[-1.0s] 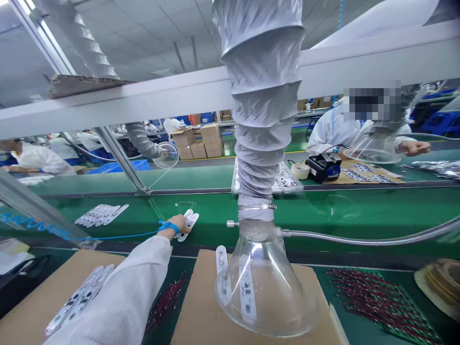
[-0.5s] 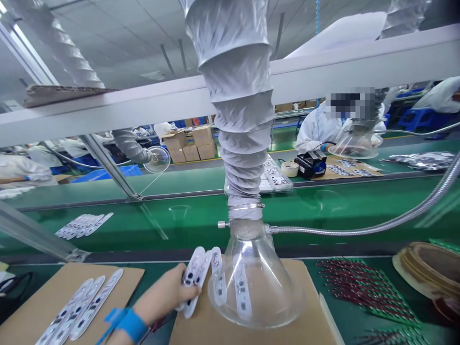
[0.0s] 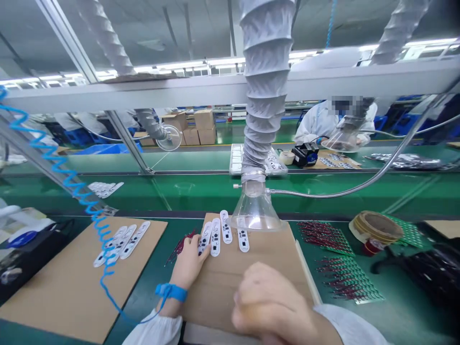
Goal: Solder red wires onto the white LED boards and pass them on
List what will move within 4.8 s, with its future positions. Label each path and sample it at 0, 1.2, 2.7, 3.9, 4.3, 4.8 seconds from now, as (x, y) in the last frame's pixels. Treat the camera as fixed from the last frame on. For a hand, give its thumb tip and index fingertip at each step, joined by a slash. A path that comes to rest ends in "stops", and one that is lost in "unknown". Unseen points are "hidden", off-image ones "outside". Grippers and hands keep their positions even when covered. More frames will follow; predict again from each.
white oval LED board: (216, 237) (221, 259) (221, 259) (223, 274) stops
white oval LED board: (205, 238) (263, 279) hidden (258, 280) stops
black soldering iron: hidden outside outside outside (290, 281) (309, 304)
left hand: (207, 243)/(203, 239) (199, 258)/(194, 253) unknown
right hand: (237, 318)/(227, 309) (262, 303)/(257, 273) unknown

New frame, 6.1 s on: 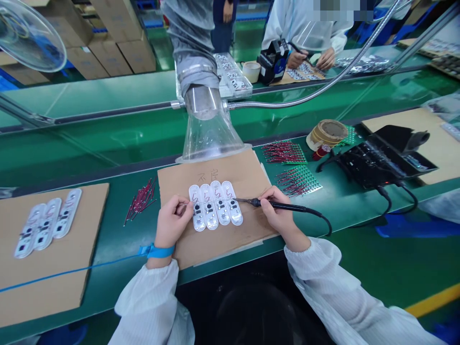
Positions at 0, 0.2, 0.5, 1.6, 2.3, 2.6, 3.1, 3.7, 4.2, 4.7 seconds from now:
black soldering iron: (273, 204) (273, 204) (273, 204) (260, 203) (257, 204) (257, 203) (253, 204) (253, 205) (248, 205) (249, 206)
left hand: (191, 203)/(188, 210) (189, 203)/(186, 208) (188, 202)/(185, 208) (185, 200)/(182, 207) (185, 201)/(183, 207) (187, 201)/(184, 208) (179, 206)/(178, 212) stops
right hand: (258, 197)/(261, 202) (260, 198)/(262, 202) (260, 197)/(260, 202) (248, 196)/(248, 202) (244, 198)/(245, 202) (243, 197)/(245, 203) (238, 198)/(240, 204) (239, 198)/(240, 204) (232, 201)/(234, 205) (233, 202)/(234, 205)

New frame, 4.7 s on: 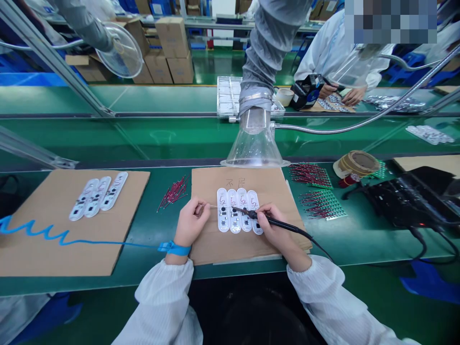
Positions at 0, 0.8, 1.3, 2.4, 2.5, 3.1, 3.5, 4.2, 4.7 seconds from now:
white oval LED board: (223, 210) (223, 210) (223, 210) (223, 210) (223, 210) (222, 192) stops
white oval LED board: (234, 211) (234, 211) (234, 211) (234, 211) (234, 211) (232, 194) stops
white oval LED board: (244, 210) (244, 210) (244, 210) (245, 210) (245, 210) (242, 194) stops
white oval LED board: (255, 211) (255, 211) (255, 211) (256, 212) (256, 213) (252, 197) stops
black soldering iron: (269, 219) (262, 218) (261, 218) (282, 221) (278, 227) (297, 224) (297, 223) (285, 226) (272, 227)
thin solder wire: (214, 207) (210, 206) (211, 206) (209, 207) (211, 210) (218, 206) (236, 207) (226, 209) (221, 210)
left hand: (207, 206)/(204, 212) (201, 205)/(198, 211) (202, 204)/(199, 211) (202, 209)/(202, 214) (208, 211)/(207, 216) (217, 206)/(213, 208) (231, 209)/(230, 209) (216, 209)/(216, 211) (212, 210)/(212, 213)
right hand: (257, 212)/(257, 216) (251, 210)/(250, 213) (250, 211)/(249, 214) (271, 217)/(269, 211) (265, 223)/(264, 213) (286, 218)/(289, 208) (287, 219)/(288, 215) (277, 219)/(273, 218) (261, 220)/(260, 220)

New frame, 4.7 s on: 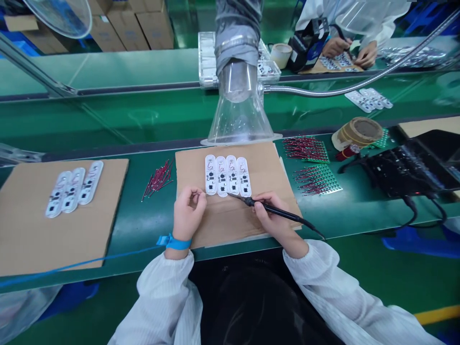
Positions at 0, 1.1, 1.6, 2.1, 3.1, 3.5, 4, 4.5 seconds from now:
black soldering iron: (264, 207) (261, 206) (262, 205) (262, 206) (253, 200) (253, 201) stops
thin solder wire: (211, 194) (212, 194) (212, 194) (212, 195) (201, 185) (204, 189) stops
left hand: (202, 195)/(202, 198) (203, 195)/(204, 198) (203, 195)/(203, 199) (202, 195)/(203, 198) (192, 184)/(191, 187) (197, 188)/(197, 192) stops
right hand: (253, 201)/(252, 201) (250, 203)/(249, 201) (251, 202)/(249, 200) (251, 203)/(250, 202) (243, 195)/(242, 194) (243, 195)/(242, 198) (240, 196)/(239, 198) (239, 196)/(238, 198)

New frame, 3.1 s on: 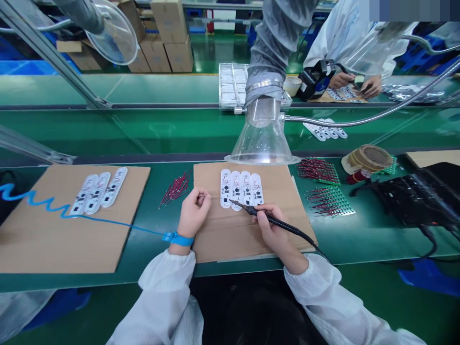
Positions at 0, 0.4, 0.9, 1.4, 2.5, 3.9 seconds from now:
white oval LED board: (257, 192) (257, 192) (257, 192) (257, 192) (266, 196) (221, 98)
black soldering iron: (267, 217) (266, 218) (263, 217) (262, 218) (279, 211) (312, 199)
left hand: (207, 196)/(205, 199) (211, 200)/(211, 204) (212, 201)/(211, 206) (212, 202)/(211, 206) (200, 200)/(196, 201) unknown
right hand: (257, 211)/(255, 210) (257, 211)/(255, 213) (254, 212)/(252, 213) (253, 212)/(251, 213) (272, 207)/(265, 201) (313, 190)/(299, 185)

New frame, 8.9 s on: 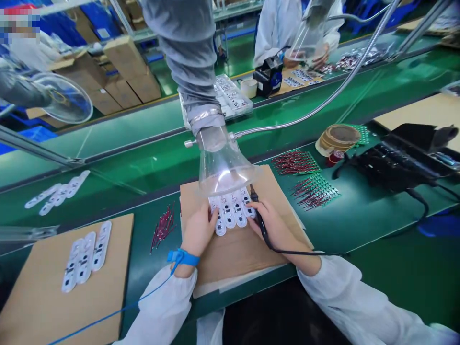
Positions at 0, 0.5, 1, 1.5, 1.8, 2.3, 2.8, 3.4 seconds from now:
black soldering iron: (259, 218) (259, 218) (280, 202) (287, 199) (284, 203) (282, 205) (283, 204) (279, 206)
thin solder wire: hidden hidden (195, 233) (199, 246) stops
left hand: (214, 209)/(211, 215) (240, 214)/(241, 217) (210, 193)/(209, 197) (212, 198)/(210, 196) (213, 197)/(211, 196) (216, 197)/(215, 198) (216, 197)/(213, 196) (217, 198)/(216, 199)
right hand: (249, 215)/(244, 206) (246, 216)/(244, 214) (267, 200)/(267, 201) (279, 195)/(279, 197) (274, 198)/(277, 202) (271, 199)/(273, 201) (274, 198)/(276, 201) (268, 200)/(270, 202)

